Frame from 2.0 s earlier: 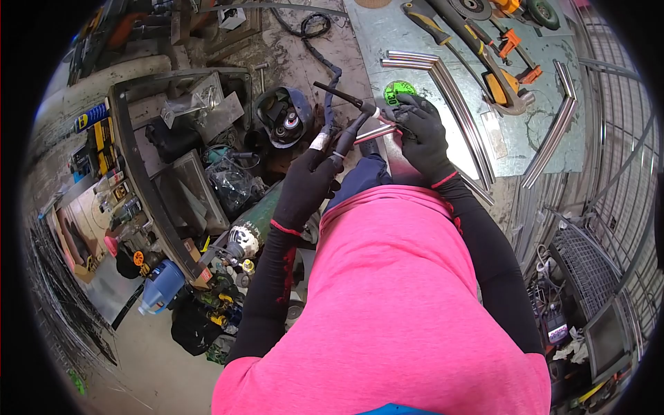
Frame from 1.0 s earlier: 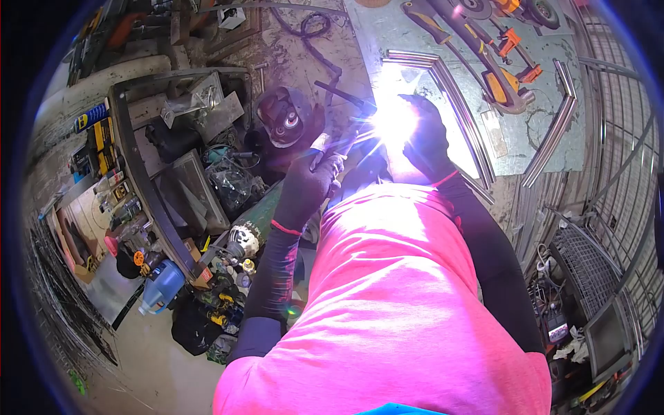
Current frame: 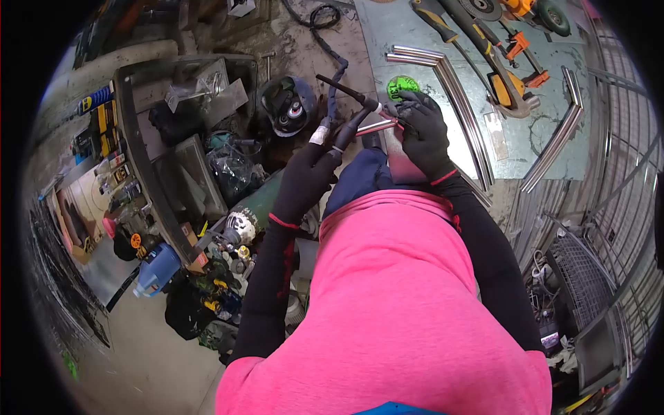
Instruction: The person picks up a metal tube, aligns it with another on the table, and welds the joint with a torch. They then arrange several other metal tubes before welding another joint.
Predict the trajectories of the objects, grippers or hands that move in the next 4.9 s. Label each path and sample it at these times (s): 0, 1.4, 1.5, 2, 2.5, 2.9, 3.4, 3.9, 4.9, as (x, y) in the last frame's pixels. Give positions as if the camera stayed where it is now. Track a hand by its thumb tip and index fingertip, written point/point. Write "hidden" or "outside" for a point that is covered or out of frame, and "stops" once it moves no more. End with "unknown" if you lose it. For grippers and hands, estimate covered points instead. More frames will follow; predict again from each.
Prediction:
left hand: (335, 154)/(332, 142) (337, 154)/(335, 130) (338, 157)/(334, 131) (339, 159)/(331, 129) (342, 162)/(337, 137) (339, 162)/(333, 137) (342, 164)/(337, 142) (342, 165)/(333, 136) (339, 168)/(336, 145)

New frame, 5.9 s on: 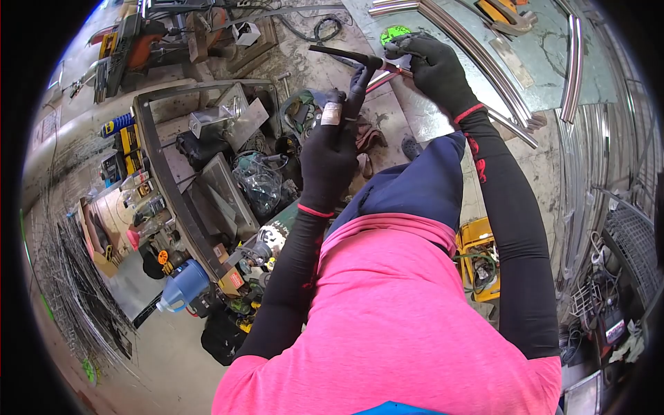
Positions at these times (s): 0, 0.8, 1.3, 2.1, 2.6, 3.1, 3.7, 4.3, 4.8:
TIG welding torch: (359, 87) (300, 132) (309, 155) (296, 167) (303, 149) (302, 130) (305, 112) (302, 110) (303, 107)
angled steel tube: (436, 84) (439, 85) (439, 85) (433, 81) (598, 90) (601, 56) (585, 48) (587, 47) (593, 49)
left hand: (350, 126)/(341, 103) (311, 158)/(310, 151) (318, 177)/(313, 168) (306, 185)/(306, 179) (312, 162)/(312, 159) (317, 148)/(321, 147) (325, 133)/(322, 130) (321, 131)/(325, 130) (321, 129)/(321, 127)
right hand: (413, 52)/(393, 46) (530, 110)/(544, 91) (508, 167)/(515, 151) (465, 111)/(462, 90) (585, 115)/(593, 102) (599, 59)/(599, 61) (563, 32)/(584, 39) (570, 27)/(586, 40) (590, 51)/(596, 49)

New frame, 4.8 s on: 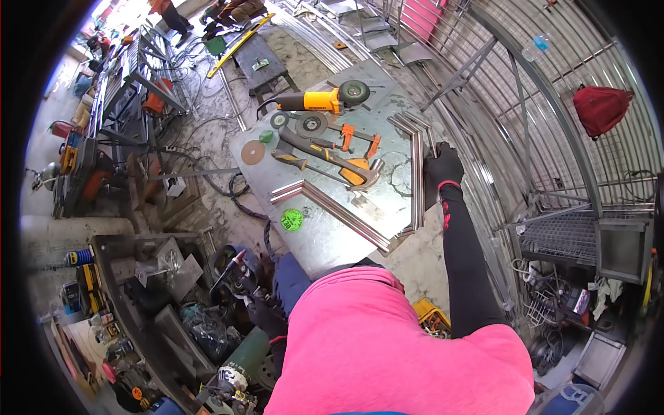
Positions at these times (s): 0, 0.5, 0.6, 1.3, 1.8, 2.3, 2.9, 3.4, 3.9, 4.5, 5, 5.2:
TIG welding torch: (239, 278) (242, 277) (242, 275) (242, 276) (243, 276) (244, 275) (245, 275) (246, 275) (245, 274) (253, 266) stops
angled steel tube: (435, 151) (415, 156) (409, 157) (408, 160) (408, 163) stops
left hand: (254, 292)/(253, 290) (258, 289)/(255, 286) (258, 289)/(255, 285) (259, 290)/(257, 289) (260, 289)/(259, 288) (260, 286)/(257, 285) (261, 288)/(258, 287) (261, 288)/(259, 286) (260, 288)/(259, 286) (265, 281)/(262, 278) stops
right hand: (433, 155)/(438, 148) (410, 159)/(417, 149) (406, 163)/(414, 154) (400, 156)/(421, 148) (402, 156)/(421, 149) (402, 160)/(422, 151) (403, 159)/(422, 151) (403, 160)/(422, 152) (417, 162)/(438, 147) (413, 233)/(403, 238) (412, 231)/(402, 241) (415, 221)/(402, 234)

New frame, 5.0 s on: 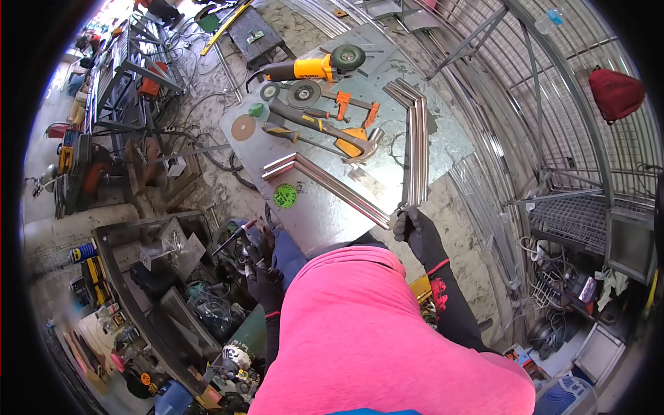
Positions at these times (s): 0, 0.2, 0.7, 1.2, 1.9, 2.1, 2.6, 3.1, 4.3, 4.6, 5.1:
angled steel tube: (410, 135) (413, 135) (436, 119) (438, 130) (432, 126) (431, 126) (433, 126) (432, 125) (430, 123) (430, 123) (435, 126)
angled steel tube: (416, 133) (416, 133) (416, 133) (416, 133) (416, 133) (416, 133) (417, 129) (417, 130) (400, 128) (437, 109) (439, 124)
right hand: (414, 208)/(403, 217) (417, 197)/(402, 211) (434, 191)/(430, 193) (444, 146)/(457, 145) (411, 132)/(431, 123) (412, 132)/(431, 125) (414, 134)/(433, 126) (418, 148)/(437, 131) (395, 139)/(405, 127) (431, 123)/(439, 117) (415, 127)/(436, 117)

